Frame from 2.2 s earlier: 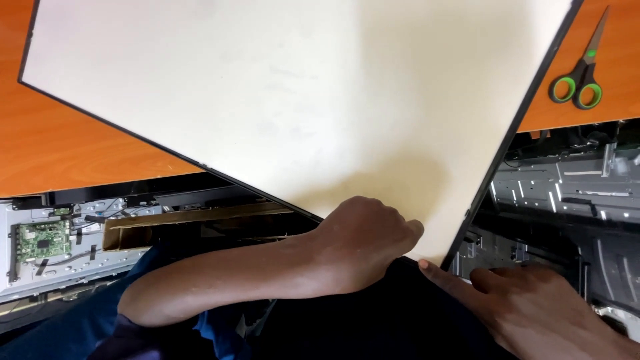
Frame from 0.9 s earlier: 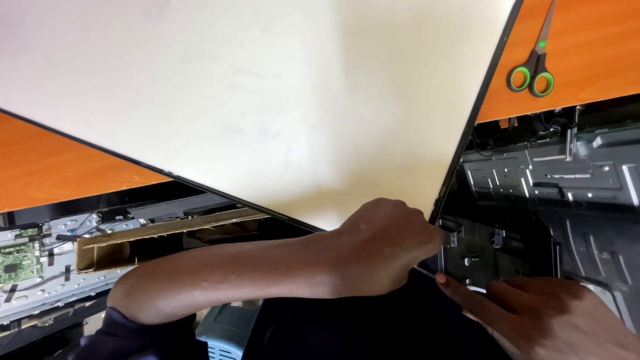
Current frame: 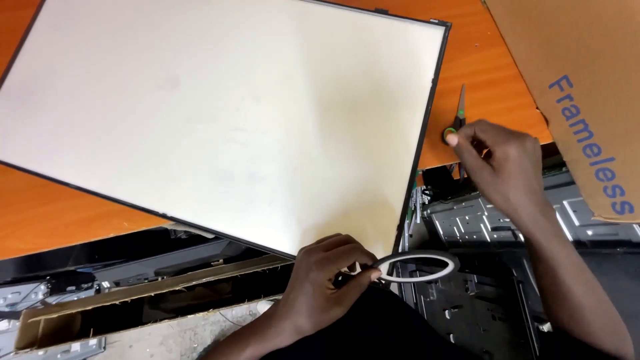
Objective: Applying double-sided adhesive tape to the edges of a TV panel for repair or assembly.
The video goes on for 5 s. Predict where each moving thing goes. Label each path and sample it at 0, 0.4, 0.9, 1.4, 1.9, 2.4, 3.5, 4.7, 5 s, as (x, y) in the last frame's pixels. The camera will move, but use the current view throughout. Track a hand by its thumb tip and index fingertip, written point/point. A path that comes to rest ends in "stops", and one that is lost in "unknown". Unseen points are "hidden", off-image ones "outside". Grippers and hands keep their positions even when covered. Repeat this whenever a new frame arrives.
black and green scissors: (459, 121) (459, 124) (493, 219) (429, 336) (405, 322) (396, 317) (393, 316) (417, 254) (400, 257)
roll of black adhesive tape: (414, 266) (391, 251) (387, 258) (388, 254) (386, 255) (384, 254) (383, 252) (361, 241) (360, 239)
left hand: (381, 269)/(375, 272) (363, 268)/(356, 261) (358, 272)/(352, 266) (360, 271)/(348, 271) (359, 274)/(349, 272) (357, 275)/(348, 271) (356, 273)/(346, 270) (334, 267)/(328, 258) (334, 265)/(329, 260)
right hand: (450, 136)/(459, 148) (453, 140)/(464, 127) (495, 245)/(486, 224) outside/(437, 322) (408, 352)/(415, 306) (395, 348)/(409, 310) (397, 348)/(410, 324) (382, 282)/(396, 261) (377, 284)/(397, 257)

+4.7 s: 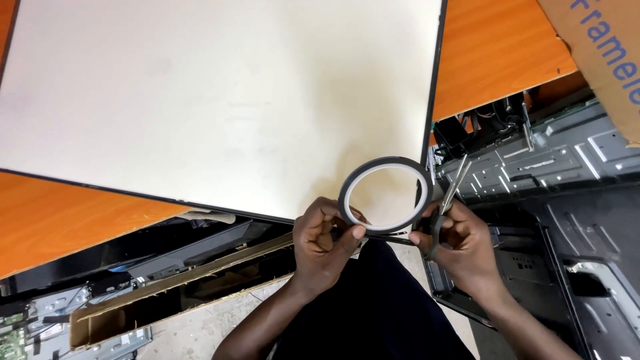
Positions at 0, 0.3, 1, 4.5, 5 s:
black and green scissors: (444, 205) (426, 211) (486, 70) (459, 42) (459, 42)
roll of black adhesive tape: (386, 196) (385, 194) (323, 207) (376, 77) (406, 135)
left hand: (361, 226)/(354, 219) (362, 225)/(355, 220) (303, 243)/(297, 236) unknown
right hand: (411, 239)/(423, 216) (406, 241)/(423, 211) (467, 98)/(486, 80) (393, 61)/(380, 88) (423, 125)/(406, 145)

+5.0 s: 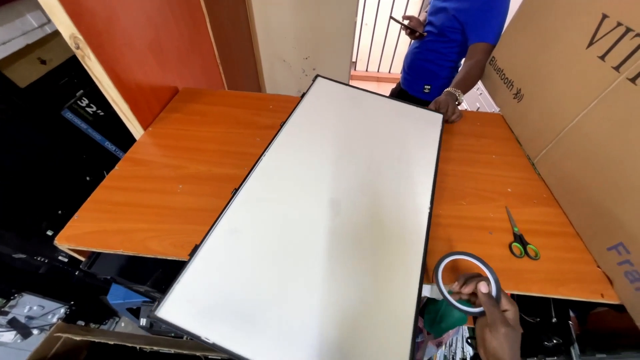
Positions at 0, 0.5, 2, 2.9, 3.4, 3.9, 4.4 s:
white TV panel with black frame: hidden (343, 189) (341, 248) stops
roll of black adhesive tape: (467, 283) (476, 324) outside outside outside outside outside
right hand: (482, 281)/(465, 291) (498, 333)/(475, 341) outside outside outside outside outside

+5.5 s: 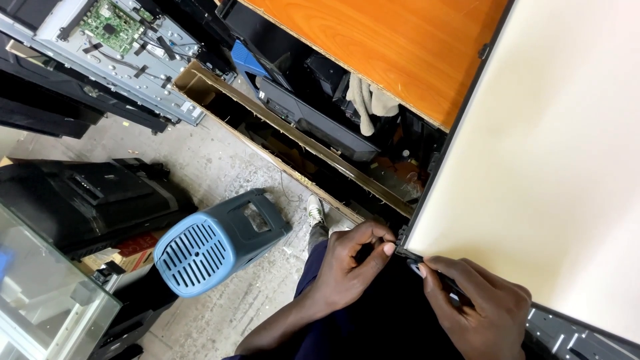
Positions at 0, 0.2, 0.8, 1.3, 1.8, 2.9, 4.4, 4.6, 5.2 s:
roll of black adhesive tape: (443, 282) (443, 282) (445, 282) (452, 287) (497, 299) (485, 291) (500, 316) stops
left hand: (393, 241)/(393, 247) (394, 242)/(393, 252) (408, 246)/(388, 262) (402, 247)/(376, 258) (404, 246)/(375, 258) (403, 244)/(377, 258) (365, 203)/(380, 205) stops
right hand: (424, 262)/(427, 263) (424, 262)/(427, 263) (426, 263)/(427, 262) (431, 270)/(426, 261) (488, 309)/(459, 274) (481, 311)/(452, 269) (519, 330)/(491, 278) (517, 329)/(491, 279) (512, 327)/(487, 278)

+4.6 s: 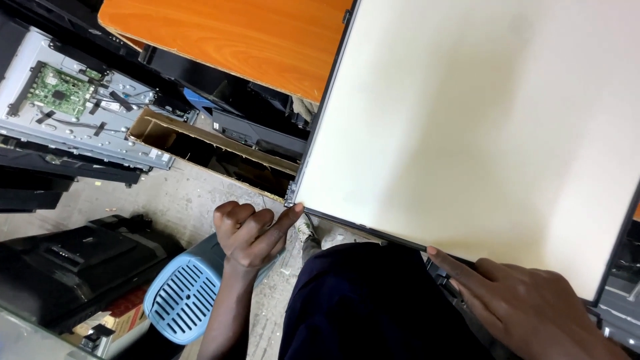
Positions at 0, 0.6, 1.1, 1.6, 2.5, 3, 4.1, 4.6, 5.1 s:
left hand: (278, 206)/(297, 206) (283, 205)/(300, 207) (287, 209)/(299, 206) (362, 243)/(376, 233) (388, 243)/(392, 236) (349, 207)/(350, 207) (355, 216)/(359, 212) (448, 274)/(446, 265) (383, 228)/(377, 234)
right hand: (466, 293)/(435, 252) (462, 292)/(431, 252) (458, 289)/(431, 250) (456, 290)/(431, 250) (443, 298)/(420, 254) (470, 315)/(446, 265) (463, 310)/(440, 264) (458, 309)/(439, 265) (461, 322)/(440, 275)

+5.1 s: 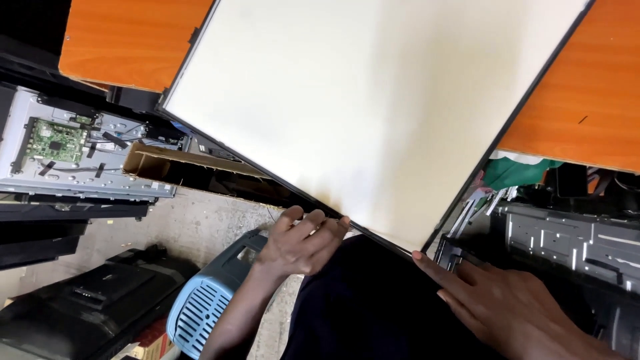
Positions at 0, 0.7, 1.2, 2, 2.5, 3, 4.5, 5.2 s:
roll of black adhesive tape: hidden hidden hidden hidden hidden hidden (489, 204) (477, 196)
left hand: (344, 219)/(341, 226) (346, 218)/(338, 224) (345, 219)/(337, 225) (393, 258)/(398, 254) (395, 262)/(404, 257) (404, 258)/(415, 262) (473, 257)/(476, 252) (475, 241)/(493, 233)
right hand: (446, 298)/(418, 255) (441, 303)/(416, 260) (442, 302)/(415, 259) (435, 302)/(413, 260) (448, 307)/(429, 271) (451, 312)/(432, 268) outside outside

